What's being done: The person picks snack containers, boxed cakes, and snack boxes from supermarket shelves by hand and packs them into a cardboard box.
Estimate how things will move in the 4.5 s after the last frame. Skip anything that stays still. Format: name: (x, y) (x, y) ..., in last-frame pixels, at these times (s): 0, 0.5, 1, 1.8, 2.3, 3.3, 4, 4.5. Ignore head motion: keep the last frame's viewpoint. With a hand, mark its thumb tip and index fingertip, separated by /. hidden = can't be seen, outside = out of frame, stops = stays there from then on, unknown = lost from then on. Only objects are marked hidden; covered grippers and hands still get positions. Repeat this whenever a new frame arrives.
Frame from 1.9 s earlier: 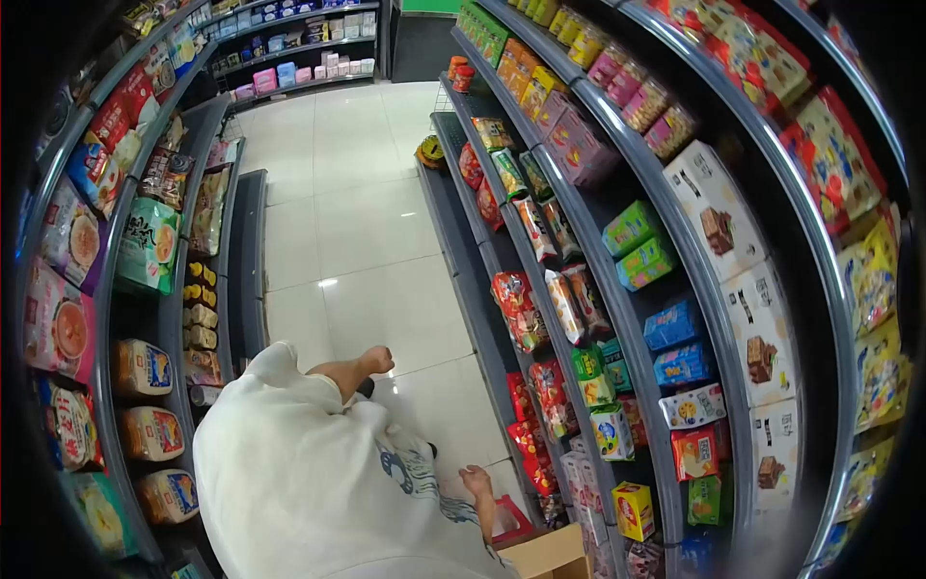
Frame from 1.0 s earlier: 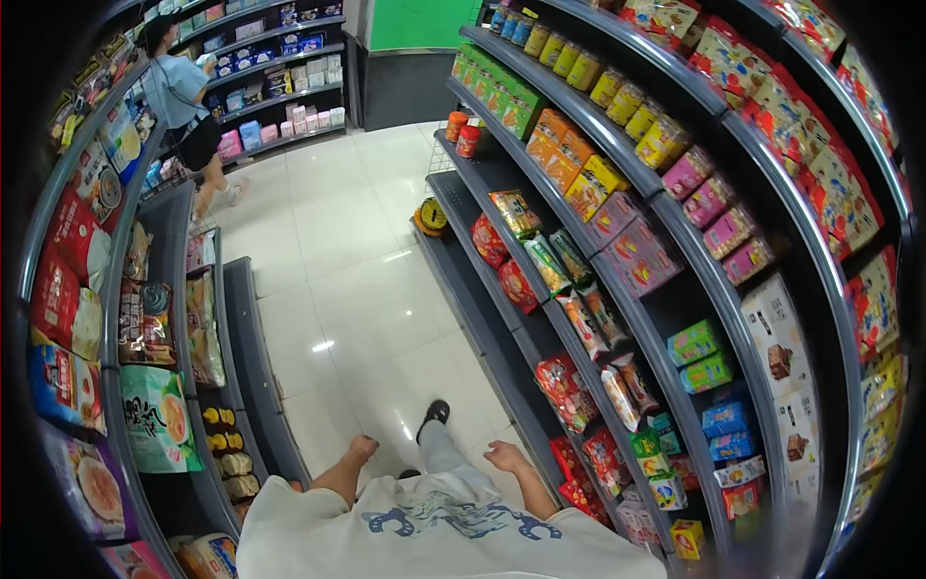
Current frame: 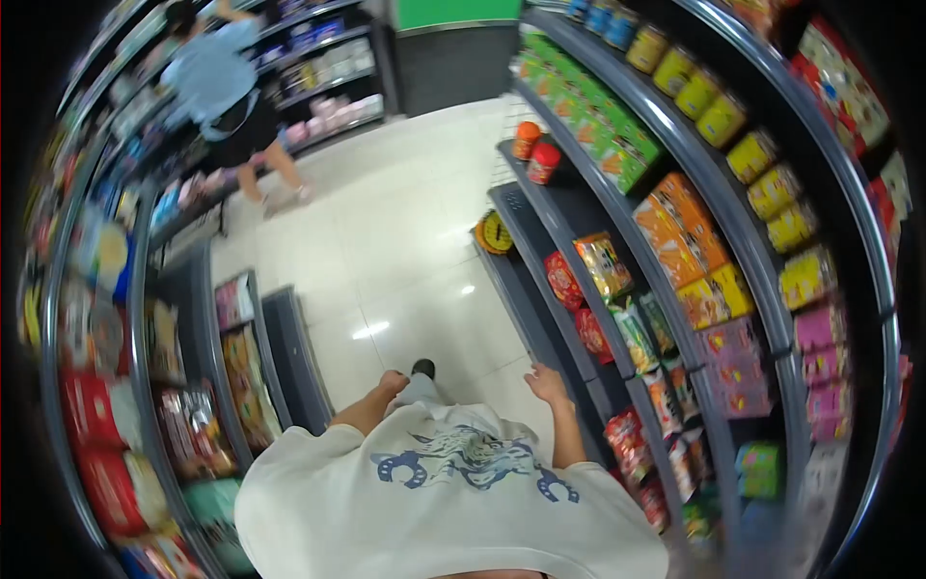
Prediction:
yellow-label snack jar: (807, 275) (807, 275) (807, 275) (807, 275) (813, 286) (756, 287) (339, 318) (526, 405)
pink-label snack jar: (819, 324) (819, 324) (819, 324) (819, 324) (819, 324) (749, 362) (431, 520) (495, 541)
left hand: (408, 381)/(405, 380) (512, 250)/(516, 240) (600, 161)/(608, 150) (768, 217)/(791, 211) (812, 294)/(834, 272) (739, 294)/(764, 267) (359, 336)/(351, 320) (527, 416)/(540, 390)
right hand: (523, 377)/(531, 366) (571, 348)/(573, 345) (658, 247)/(658, 240) (787, 309)/(801, 300) (836, 323)/(860, 333) (754, 347)/(782, 361) (446, 510)/(450, 524) (499, 542)/(520, 552)

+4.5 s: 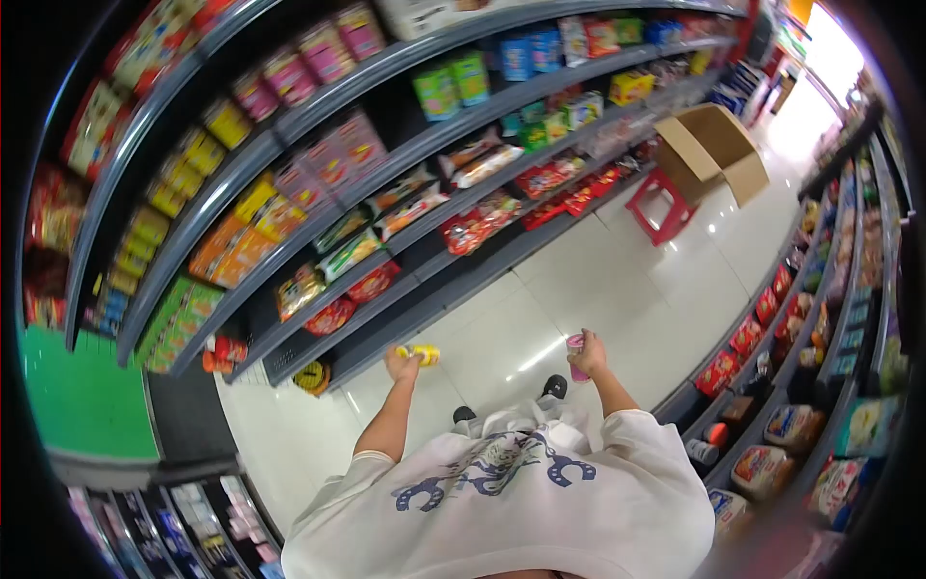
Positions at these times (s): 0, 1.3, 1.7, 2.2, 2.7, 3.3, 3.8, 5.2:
yellow-label snack jar: (420, 355) (593, 232) (639, 215) (680, 162) (712, 128) (708, 134) (700, 154) (699, 157)
pink-label snack jar: (579, 356) (688, 318) (709, 308) (739, 219) (744, 173) (738, 153) (729, 139) (736, 136)
left hand: (422, 356)/(397, 346) (600, 229)/(583, 211) (644, 213)/(643, 197) (685, 162)/(682, 143) (717, 123)/(709, 110) (708, 131)/(710, 123) (703, 153)/(704, 148) (724, 129)/(731, 132)
right hand: (570, 357)/(585, 329) (693, 305)/(704, 312) (717, 296)/(728, 310) (743, 208)/(752, 217) (749, 163)/(754, 171) (736, 147)/(748, 158) (726, 135)/(736, 141) (735, 132)/(747, 143)

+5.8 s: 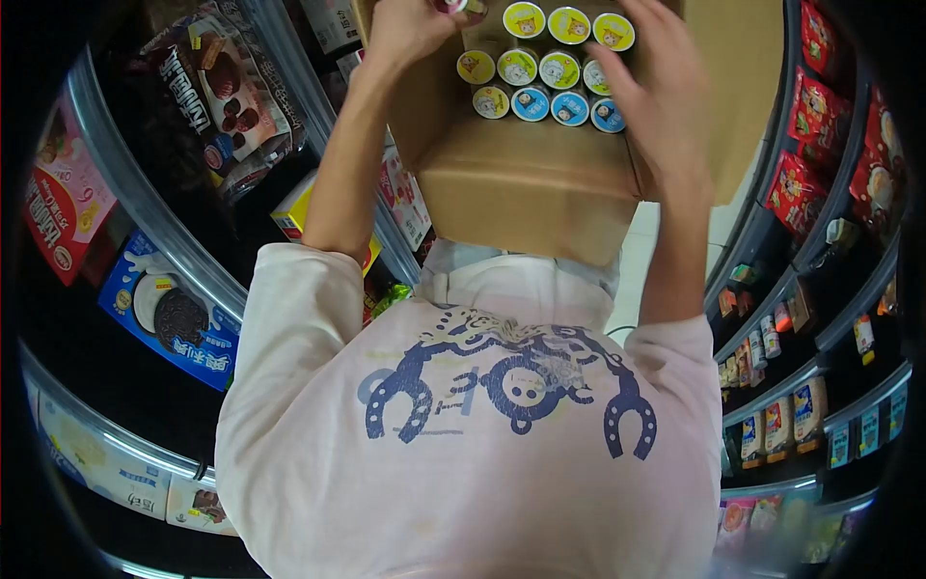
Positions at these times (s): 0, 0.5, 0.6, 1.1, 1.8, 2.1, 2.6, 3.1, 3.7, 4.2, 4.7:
pink-label snack jar: (463, 7) (479, 20) (479, 18) (483, 19) (471, 23) stops
left hand: (470, 8)/outside (483, 39)/(468, 4) (486, 39)/(471, 3) (490, 44)/outside (456, 16)/outside (731, 177)/(752, 160) (497, 304)/(492, 296) (658, 378)/(661, 375) (573, 350)/(575, 345) (566, 383)/(568, 378) (518, 420)/(515, 417)
right hand: (607, 43)/outside (697, 169)/(710, 147) (686, 170)/(701, 150) (695, 189)/(712, 168) (756, 266)/(777, 238) (732, 228)/(738, 216) (721, 202)/(721, 208) (615, 273)/(616, 268) (589, 306)/(594, 300) (510, 390)/(510, 381) (481, 458)/(482, 453)

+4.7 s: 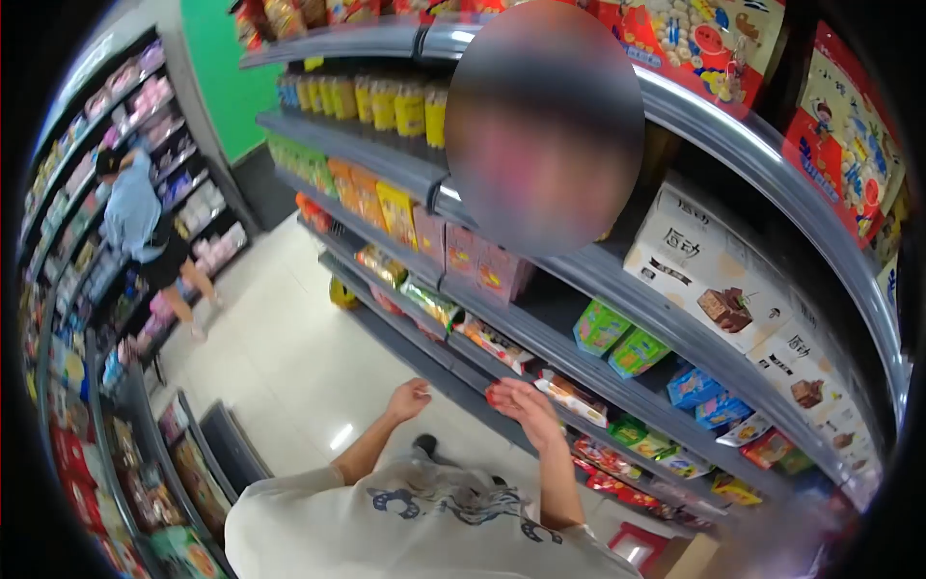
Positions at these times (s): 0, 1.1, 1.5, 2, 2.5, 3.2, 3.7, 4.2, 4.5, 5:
pink-label snack jar: (503, 150) (503, 150) (508, 139) (479, 146) (464, 179) (439, 409) (505, 543) outside outside (619, 578)
pink-label snack jar: (548, 173) (548, 173) (546, 171) (520, 167) (502, 201) (488, 486) outside outside outside outside
left hand: (430, 399)/(426, 386) (509, 152)/(501, 102) (508, 153)/(507, 114) (487, 166)/(459, 121) (451, 198)/(411, 156) (434, 425)/(444, 401) (494, 562)/(519, 552) outside outside outside
right hand: (514, 391)/(504, 382) (534, 168)/(569, 117) (525, 167)/(554, 132) (500, 186)/(512, 140) (473, 203)/(468, 149) (469, 494)/(506, 478) outside outside outside outside

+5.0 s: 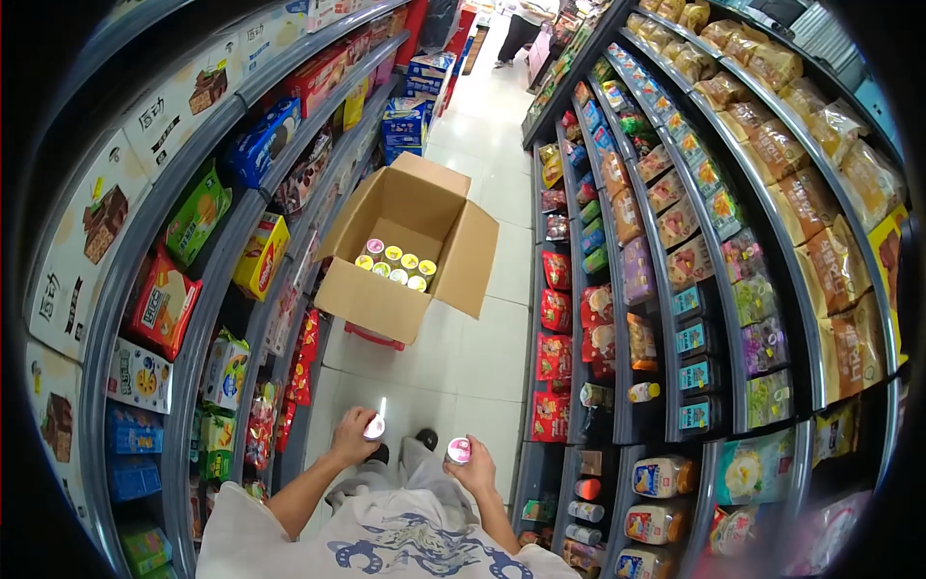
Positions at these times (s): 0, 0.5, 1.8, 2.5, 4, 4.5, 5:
pink-label snack jar: (372, 427) (403, 388) (401, 258) (420, 208) (420, 248) stops
pink-label snack jar: (460, 452) (448, 383) (442, 281) (448, 196) (431, 258) stops
left hand: (377, 440)/(374, 416) (405, 402)/(405, 375) (406, 257)/(400, 238) (424, 208)/(420, 192) (418, 251)/(422, 239) stops
right hand: (448, 464)/(469, 437) (445, 395)/(455, 366) (431, 284)/(454, 270) (439, 200)/(456, 185) (429, 255)/(428, 251) (429, 249)/(432, 251) (435, 233)/(439, 234)

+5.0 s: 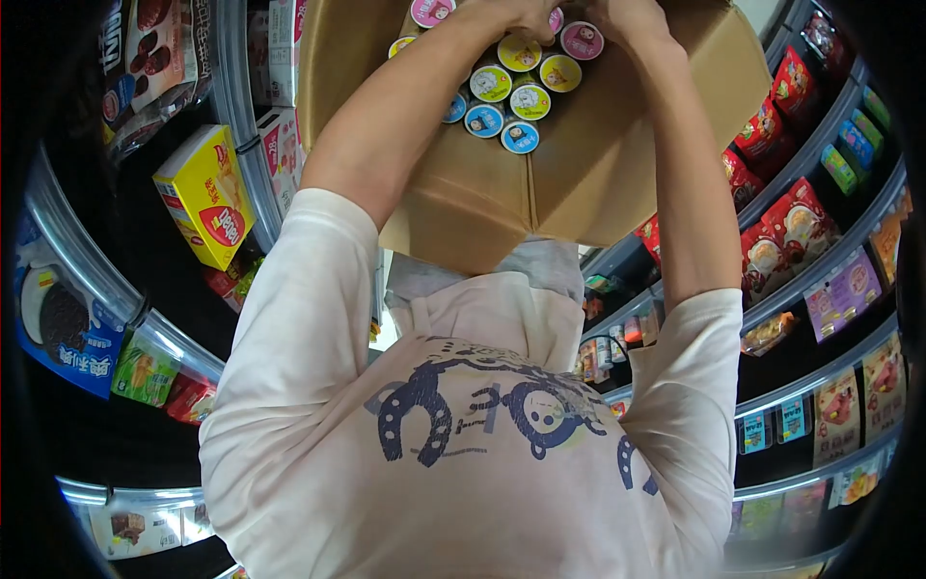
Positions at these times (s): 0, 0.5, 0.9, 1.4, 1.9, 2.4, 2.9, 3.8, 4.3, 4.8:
left hand: (548, 34)/outside (596, 40)/(597, 22) (523, 15)/outside (374, 261)/(372, 254) (414, 337)/(418, 335) (423, 313)/(426, 305) (439, 326)/(443, 321) (361, 383)/(357, 380) (310, 493)/(306, 500) (289, 491)/(293, 501)
right hand: (600, 10)/(612, 9) (715, 125)/(711, 100) (691, 228)/(692, 213) (591, 258)/(589, 258) (461, 229)/(471, 230) (416, 305)/(422, 299) (420, 290)/(425, 284) (361, 297)/(364, 289) (329, 351)/(325, 340) (347, 373)/(343, 361)

